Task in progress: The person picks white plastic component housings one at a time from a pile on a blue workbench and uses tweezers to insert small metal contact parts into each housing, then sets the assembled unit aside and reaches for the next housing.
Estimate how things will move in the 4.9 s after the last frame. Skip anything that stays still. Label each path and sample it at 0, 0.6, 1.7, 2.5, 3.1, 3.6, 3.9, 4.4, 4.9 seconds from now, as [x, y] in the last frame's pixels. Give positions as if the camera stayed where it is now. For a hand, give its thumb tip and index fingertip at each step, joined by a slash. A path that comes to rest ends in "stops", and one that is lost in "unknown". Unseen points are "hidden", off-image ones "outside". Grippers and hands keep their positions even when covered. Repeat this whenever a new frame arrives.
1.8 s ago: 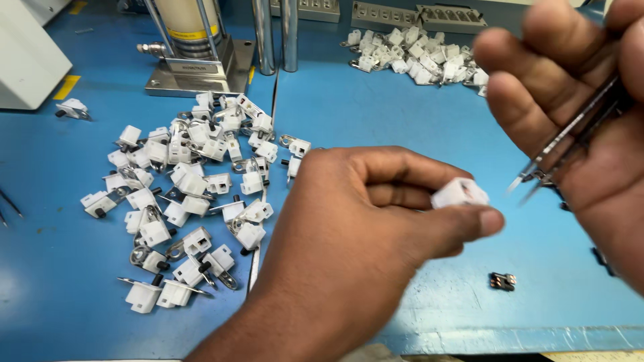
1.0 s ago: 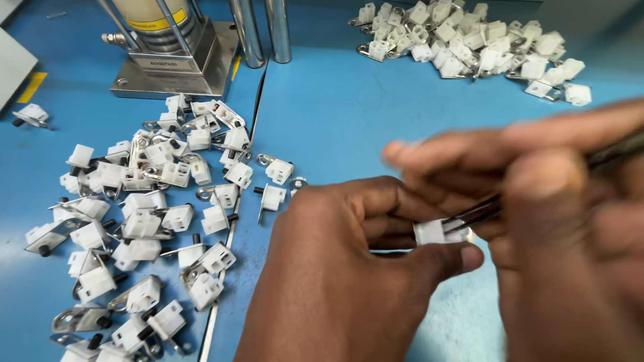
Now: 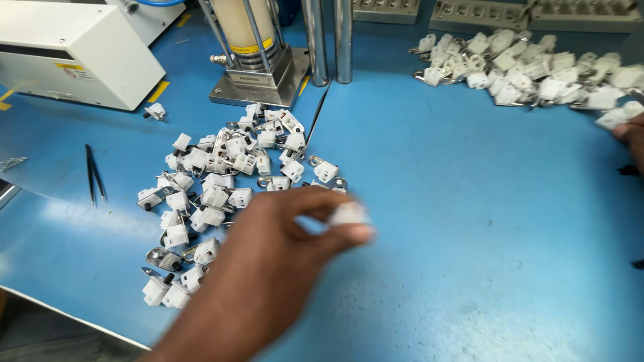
metal tweezers: [608, 256] outside outside [593, 307] [544, 227] [615, 84] outside outside [596, 297]
white plastic housing: [348, 214] [294, 224] stops
white plastic housing: hidden [359, 344] outside outside [379, 296] hidden hidden hidden hidden
white plastic housing: hidden hidden hidden hidden hidden [580, 95] [585, 127] [421, 327] [412, 353]
black plunger with copper contacts: hidden hidden [544, 303] outside hidden hidden hidden hidden hidden
left hand: [370, 235]/[366, 224] outside outside outside [392, 343]/[371, 319] [339, 233]/[332, 215] [493, 218]/[472, 168] outside/[462, 343] outside/[448, 353]

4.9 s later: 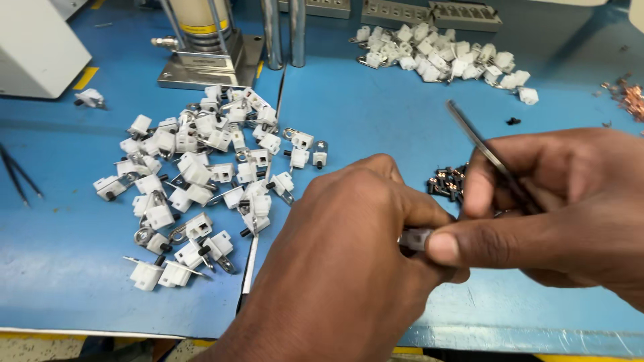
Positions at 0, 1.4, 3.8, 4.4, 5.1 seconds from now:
metal tweezers: [513, 183] hidden hidden [558, 88] [498, 205]
white plastic housing: [415, 240] [327, 231] hidden hidden hidden
pile of white plastic housings: [441, 55] [441, 55] [429, 114] [438, 99] [425, 98]
left hand: [439, 260]/[438, 234] [361, 244]/[338, 225] unknown
right hand: [458, 246]/[484, 226] [564, 31]/[496, 64] [458, 66]/[454, 61] [532, 110]/[529, 110] [458, 234]/[458, 221]

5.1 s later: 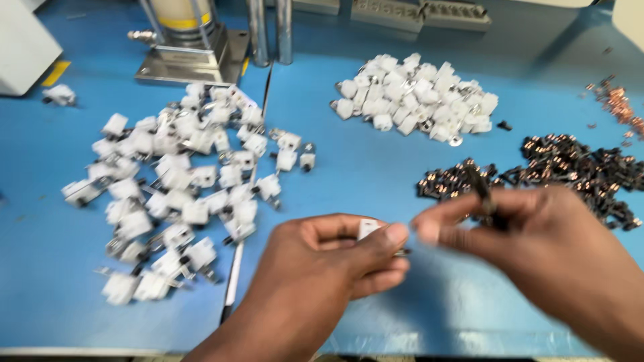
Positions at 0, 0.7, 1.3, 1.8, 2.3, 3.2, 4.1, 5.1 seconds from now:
metal tweezers: [485, 199] [443, 156] [471, 155] [439, 137] [444, 118] [373, 91] [485, 91] [467, 227]
white plastic housing: [370, 230] [358, 224] [364, 213] [348, 245] [363, 205] [190, 189] hidden hidden
white plastic housing: hidden hidden hidden hidden hidden [348, 108] [341, 164] [373, 196]
black plunger with copper contacts: hidden [409, 180] [377, 195] [349, 240] [367, 201] hidden hidden hidden
black plunger with copper contacts: hidden hidden hidden hidden hidden hidden [404, 110] [388, 188]
left hand: [405, 219]/[405, 240] [385, 225]/[373, 231] [391, 233]/[391, 218] [368, 274]/[366, 274] [395, 227]/[380, 238] [224, 193]/[184, 199] [367, 178]/[354, 165] [406, 212]/[392, 190]
right hand: [446, 228]/[446, 215] [421, 187]/[430, 177] [427, 211]/[435, 200] [440, 55]/[413, 48] [476, 56]/[452, 53] [361, 120]/[378, 116] [402, 123]/[402, 124] [465, 146]/[444, 154]

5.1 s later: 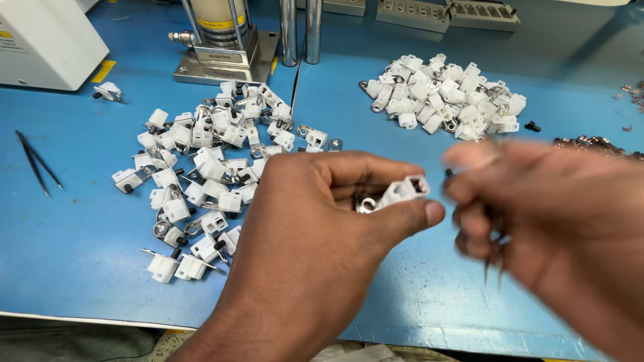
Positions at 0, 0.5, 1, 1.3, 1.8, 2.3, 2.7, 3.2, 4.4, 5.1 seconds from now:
metal tweezers: [496, 226] [530, 109] [510, 92] [495, 109] [424, 102] [480, 188] [484, 164] [484, 168] [485, 108] [456, 157]
white plastic housing: [402, 192] [432, 188] [432, 159] [431, 161] [246, 183] hidden hidden hidden hidden hidden
white plastic housing: hidden hidden hidden hidden [411, 122] [379, 191] [404, 205] [427, 192] [346, 182] hidden
black plunger with copper contacts: [418, 184] [446, 181] [447, 152] hidden hidden hidden hidden hidden hidden hidden
left hand: [437, 208]/[421, 187] [472, 208]/[455, 193] [469, 171]/[450, 157] [464, 180]/[451, 157] [255, 200]/[241, 185] [408, 194]/[397, 184] [450, 224]/[413, 215] [454, 211]/[429, 195] [393, 186]/[355, 187] [391, 148]/[374, 158]
right hand: [496, 145]/[473, 153] [591, 55]/[545, 51] [542, 19]/[487, 60] [540, 12]/[472, 51] [423, 135]/[426, 118] [446, 196]/[455, 194] [454, 180]/[459, 180] [475, 195]/[467, 185] [478, 96]/[479, 91] [415, 171]/[422, 167]

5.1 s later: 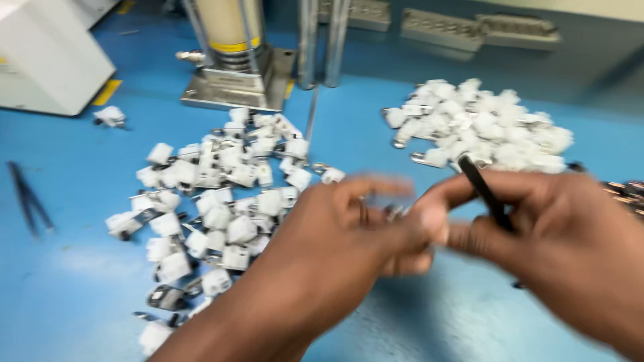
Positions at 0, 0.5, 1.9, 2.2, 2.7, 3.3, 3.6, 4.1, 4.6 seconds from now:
metal tweezers: [495, 209] [500, 202] [622, 271] [542, 110] [493, 243] [545, 229] [590, 216] [636, 199] [551, 190]
white plastic housing: [408, 213] [451, 320] [454, 294] [325, 252] hidden hidden hidden hidden hidden
white plastic housing: [435, 158] [435, 158] [435, 158] [435, 158] [397, 249] [454, 245] [475, 240] [462, 271] [435, 247]
black plunger with copper contacts: hidden [472, 214] [479, 291] hidden hidden hidden hidden hidden hidden
black plunger with copper contacts: hidden hidden hidden hidden hidden [488, 216] [488, 210] [482, 272] [451, 244]
left hand: [428, 215]/[400, 208] outside/[460, 327] [506, 358]/[463, 309] [360, 271]/[344, 257] [419, 250]/[407, 256] [491, 288]/[456, 255] [504, 273]/[481, 251] [496, 320]/[458, 279] [466, 290]/[432, 255]
right hand: [446, 223]/[452, 214] [484, 229]/[498, 225] outside/[530, 159] [504, 116]/[490, 114] [444, 261]/[450, 225] [497, 220]/[493, 211] [553, 206]/[522, 214] outside/[614, 122] [612, 98]/[530, 100]

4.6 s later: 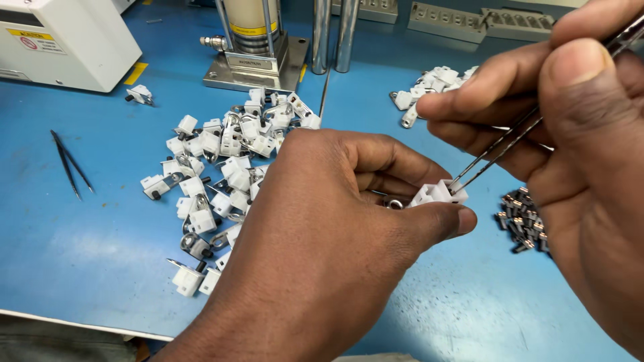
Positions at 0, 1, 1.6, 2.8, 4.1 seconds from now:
metal tweezers: [533, 119] [489, 109] [421, 104] [631, 173] [549, 100]
white plastic housing: [438, 195] [438, 157] hidden hidden hidden
white plastic housing: hidden hidden [432, 114] [492, 207] [412, 224]
left hand: [464, 222]/[435, 203] [458, 171]/[445, 156] [296, 145]/[276, 114] [525, 240]/[488, 223] [438, 235]/[424, 229]
right hand: [577, 31]/[517, 45] outside/[446, 11] [429, 122]/[420, 109] [548, 156]/[533, 160] [510, 69]/[499, 71]

